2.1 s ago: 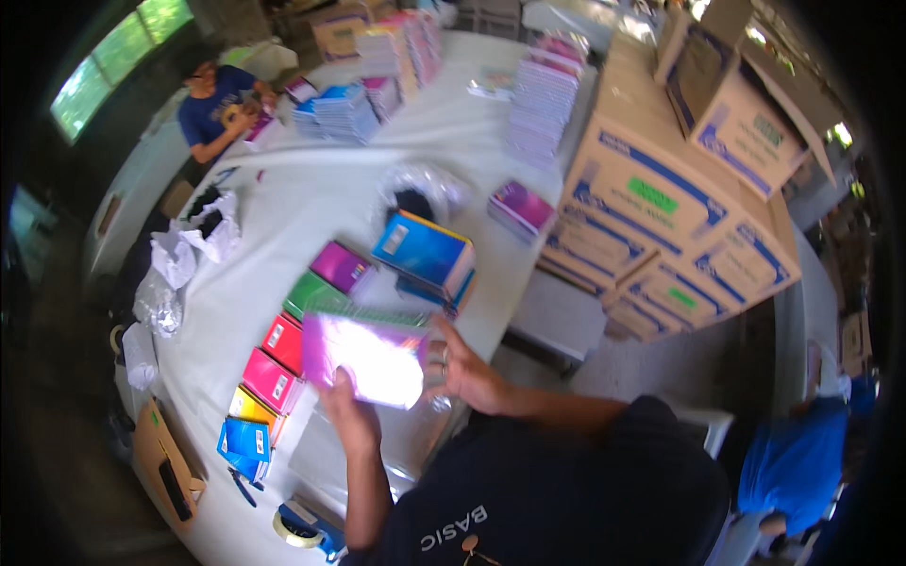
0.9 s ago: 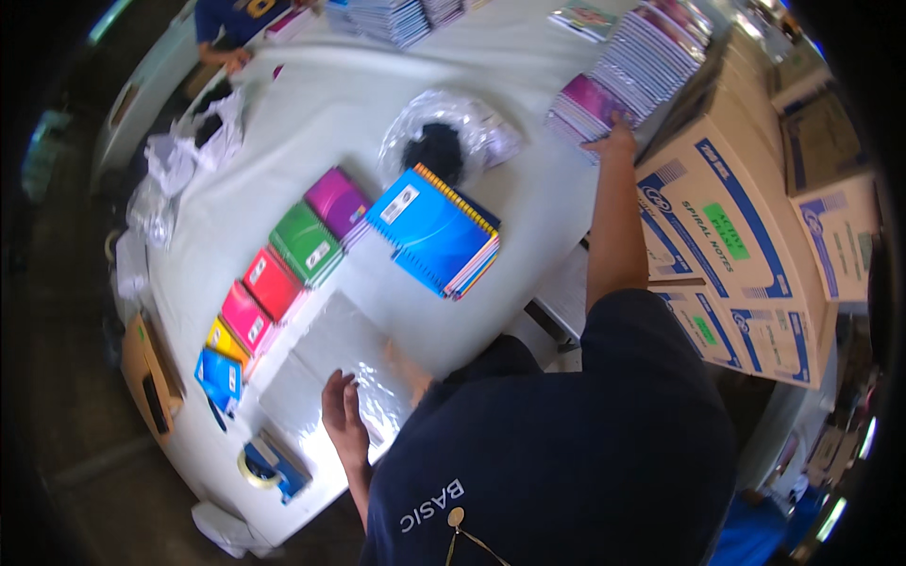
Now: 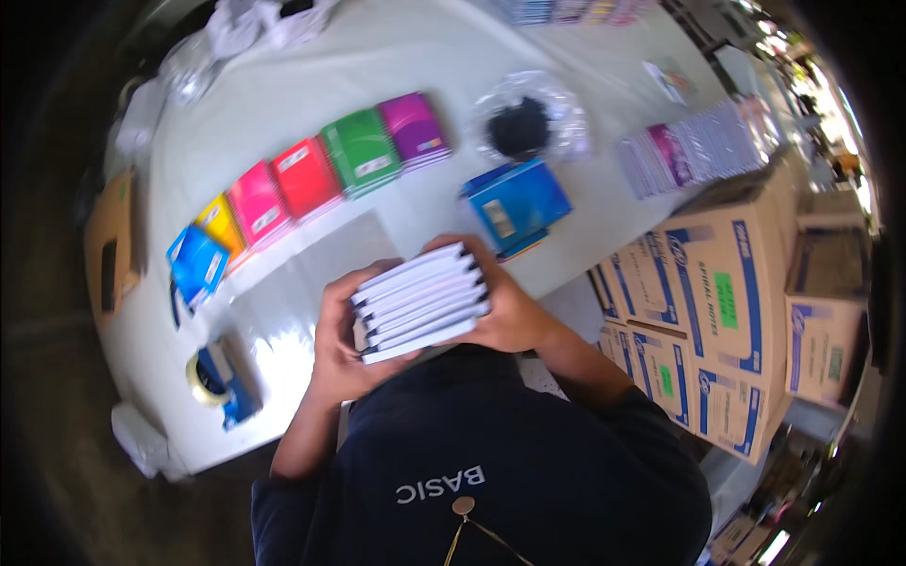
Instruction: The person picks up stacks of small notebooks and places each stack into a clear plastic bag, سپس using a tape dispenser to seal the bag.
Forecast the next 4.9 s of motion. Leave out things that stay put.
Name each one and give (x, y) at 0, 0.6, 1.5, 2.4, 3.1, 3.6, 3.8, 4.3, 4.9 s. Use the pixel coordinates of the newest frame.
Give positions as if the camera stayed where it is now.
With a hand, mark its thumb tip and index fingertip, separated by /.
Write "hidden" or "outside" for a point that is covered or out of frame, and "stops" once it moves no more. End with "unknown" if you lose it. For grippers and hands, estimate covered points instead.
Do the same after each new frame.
blue-topped stack of spiral notebooks: (420, 301) (331, 314) (320, 309) stops
clear plastic bag: (304, 323) (304, 323) (304, 323) (333, 317) (329, 311) (327, 311) (330, 305) (334, 311) (332, 317)
left hand: (421, 346)/(376, 270) (352, 353)/(318, 313) (303, 312)/(285, 291) (274, 336)/(251, 343) (254, 334)/(258, 337) (252, 333)/(258, 340) (261, 331)/(263, 336) (252, 333)/(253, 335) (263, 327)/(259, 330)
right hand: (434, 334)/(433, 241) (349, 340)/(341, 295) (342, 295)/(344, 260) (402, 272)/(399, 267) (387, 265)/(390, 259) (362, 291)/(365, 276) (366, 293)/(367, 279) (386, 286)/(374, 276) (393, 280)/(382, 272)

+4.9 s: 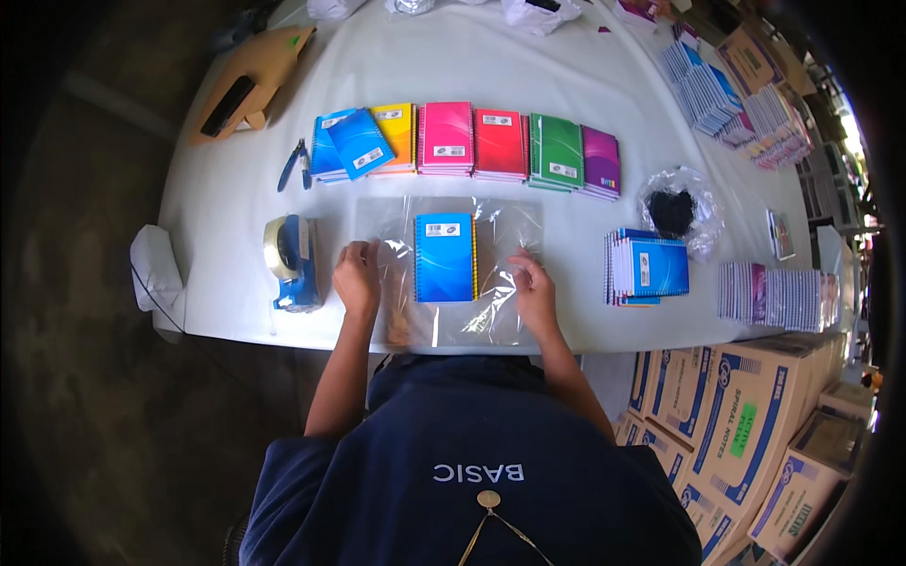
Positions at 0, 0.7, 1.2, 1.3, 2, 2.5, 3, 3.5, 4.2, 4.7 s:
left hand: (370, 246)/(363, 246) (402, 260)/(394, 262) (390, 266)/(386, 282) (405, 273)/(395, 292) (418, 243)/(418, 206) (445, 183)/(438, 182) (434, 273)/(431, 229) (278, 296)/(260, 292) (295, 251)/(301, 254) (429, 245)/(408, 221)
right hand: (514, 272)/(509, 260) (510, 268)/(508, 255) (500, 262)/(501, 269) (492, 264)/(497, 269) (442, 285)/(454, 289) (440, 286)/(451, 290) (434, 286)/(446, 286) (444, 293)/(452, 294) (447, 288)/(443, 214) (450, 267)/(485, 225)

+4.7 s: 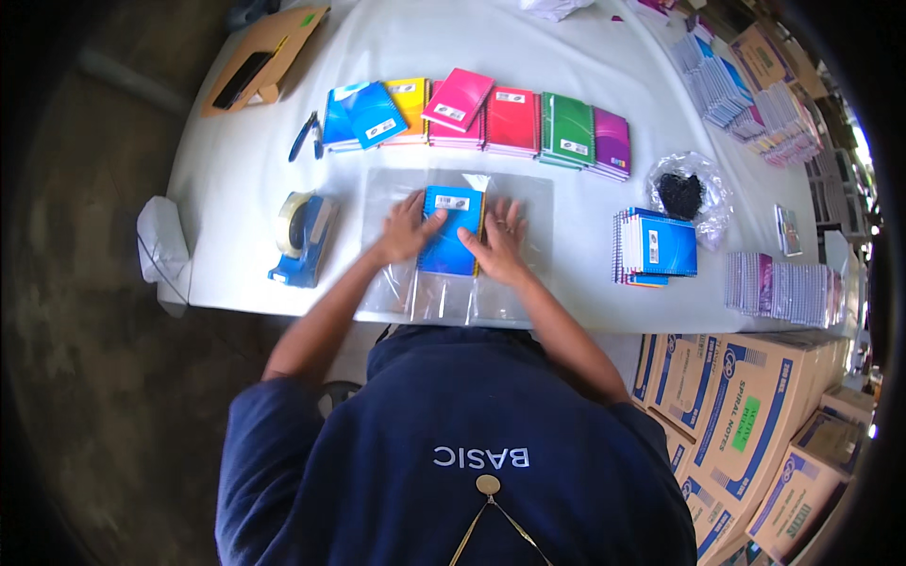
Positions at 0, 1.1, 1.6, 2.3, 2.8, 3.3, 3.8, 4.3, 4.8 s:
blue-topped stack of spiral notebooks: (452, 231) (471, 208) (463, 205) (467, 205) (468, 207) (455, 208) (449, 199) (437, 206) (436, 197)
clear plastic bag: (450, 246) (470, 219) (463, 210) (463, 215) (465, 215) (455, 214) (448, 206) (439, 213) (434, 197)
left hand: (444, 215)/(424, 192) (478, 203)/(435, 144) (466, 233)/(476, 213) (304, 266)/(311, 277) (364, 203)/(385, 209) (446, 242)/(432, 263) (446, 215)/(421, 169) (392, 220)/(368, 173) (426, 221)/(385, 173)
right hand: (463, 239)/(500, 200) (476, 238)/(467, 204) (479, 222)/(502, 195) (477, 225)/(490, 197) (477, 228)/(488, 196) (475, 240)/(453, 199) (471, 223)/(470, 167) (436, 264)/(479, 173) (431, 200)/(471, 157)

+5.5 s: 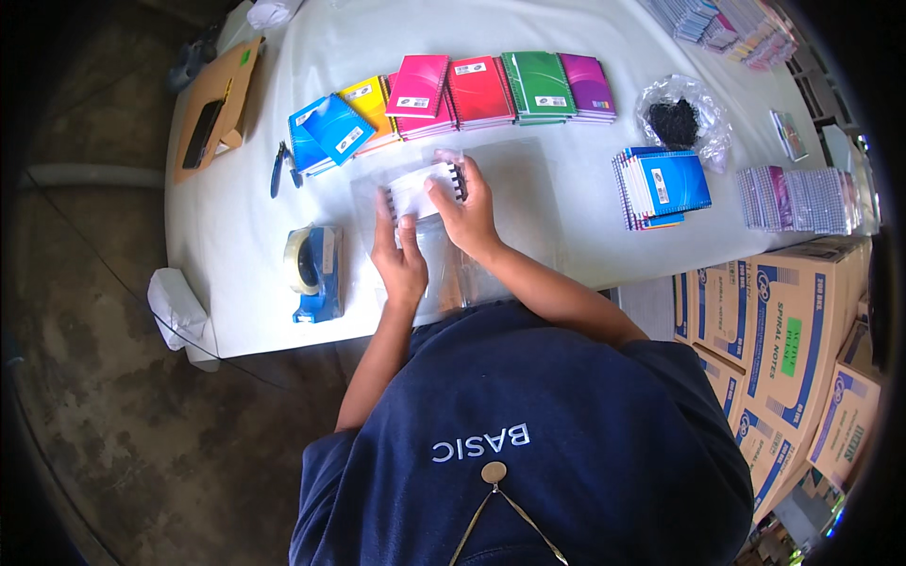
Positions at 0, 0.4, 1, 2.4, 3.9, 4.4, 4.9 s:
blue-topped stack of spiral notebooks: (423, 192) (424, 195) (421, 192) (412, 187) (793, 193) stops
blue-topped stack of spiral notebooks: (668, 183) (668, 183) (668, 183) (668, 183) (668, 183) (668, 183) (558, 235)
clear plastic bag: (420, 192) (423, 191) (422, 189) (411, 189) (793, 193) stops
left hand: (411, 216)/(387, 191) (464, 232)/(420, 184) (423, 189)/(421, 180) (333, 219)/(358, 229) (627, 230)/(647, 195) (627, 165)/(594, 148) (514, 286)/(487, 212)
right hand: (426, 186)/(441, 151) (433, 203)/(448, 156) (433, 211)/(422, 186) (433, 202)/(426, 183) (773, 218)/(788, 204) (705, 212)/(709, 204) (545, 268)/(563, 220)

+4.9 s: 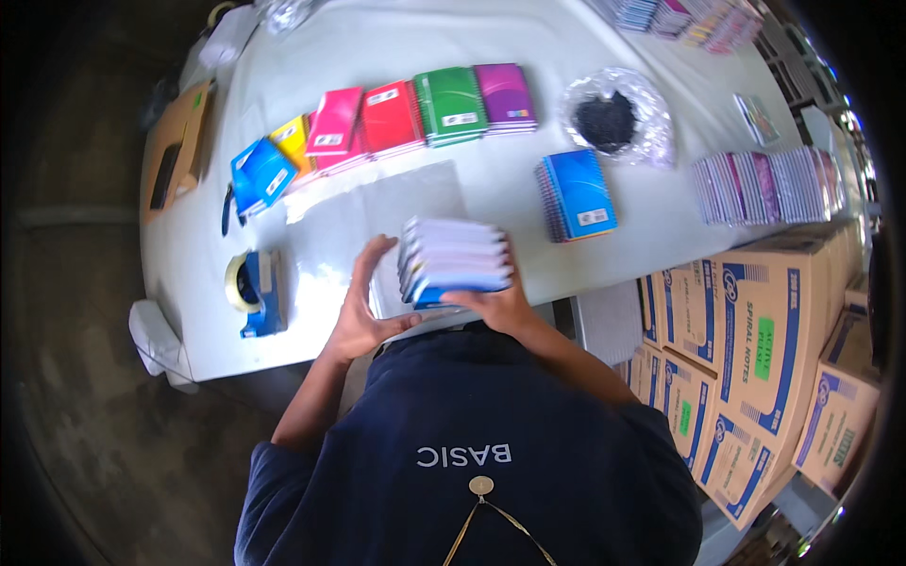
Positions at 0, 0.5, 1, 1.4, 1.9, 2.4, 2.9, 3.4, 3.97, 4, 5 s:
blue-topped stack of spiral notebooks: (454, 262) (377, 267) (381, 266) (367, 250) (371, 262) (368, 263) (368, 263) (368, 263) (373, 260) (372, 260) (371, 270)
clear plastic bag: (379, 248) (379, 248) (379, 248) (379, 248) (379, 248) (383, 264) (375, 268) stops
left hand: (419, 314)/(389, 244) (393, 301)/(371, 267) (410, 300)/(378, 271) (367, 271)/(372, 268) (355, 264)/(329, 244) (330, 277)/(308, 262) (305, 279)/(297, 278) (288, 276)/(283, 274) (375, 285)/(372, 280) (383, 285)/(379, 271) (371, 273)/(354, 235)
right hand: (444, 296)/(461, 245) (380, 302)/(387, 243) (386, 294)/(391, 245) (368, 247)/(382, 257) (389, 251)/(416, 228) (438, 263)/(445, 238) (428, 260)/(444, 255) (429, 251)/(436, 250) (384, 261)/(391, 262) (380, 264)/(388, 265) (367, 276)/(379, 275)

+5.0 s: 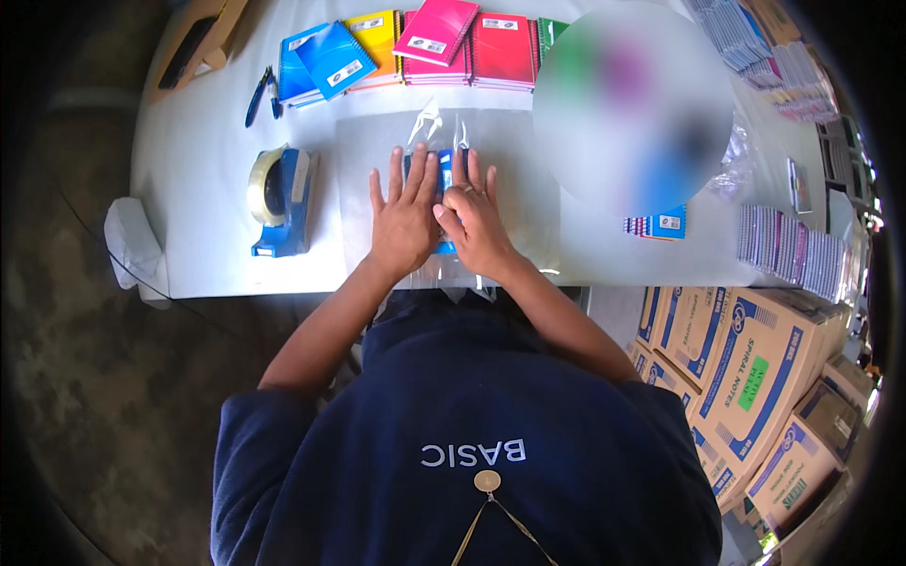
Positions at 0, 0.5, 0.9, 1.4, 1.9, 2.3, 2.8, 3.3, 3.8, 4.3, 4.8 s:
blue-topped stack of spiral notebooks: (439, 201) (447, 196) (453, 194) (455, 195) (447, 193) (454, 167) (449, 169) (438, 174) (453, 169) (449, 172) (445, 181)
clear plastic bag: (442, 202) (448, 201) (447, 204) (451, 206) (450, 200) (458, 168) (451, 163) (442, 179) (449, 181) stops
left hand: (435, 205)/(431, 157) (439, 291)/(414, 237) (267, 224)/(270, 225) (235, 239)/(239, 239) (409, 193)/(378, 170) (438, 186)/(404, 145) (493, 235)/(431, 154) (448, 202)/(457, 182) (253, 247)/(269, 235) (250, 271)/(255, 270) (453, 201)/(447, 238)
right hand: (438, 208)/(449, 210) (447, 217)/(457, 218) (457, 220)/(443, 181) (454, 222)/(437, 164) (456, 198)/(489, 140) (457, 175)/(479, 131) (457, 203)/(463, 161) (457, 199)/(463, 165) (464, 194)/(467, 175) (464, 198)/(468, 179) (466, 202)/(455, 171)

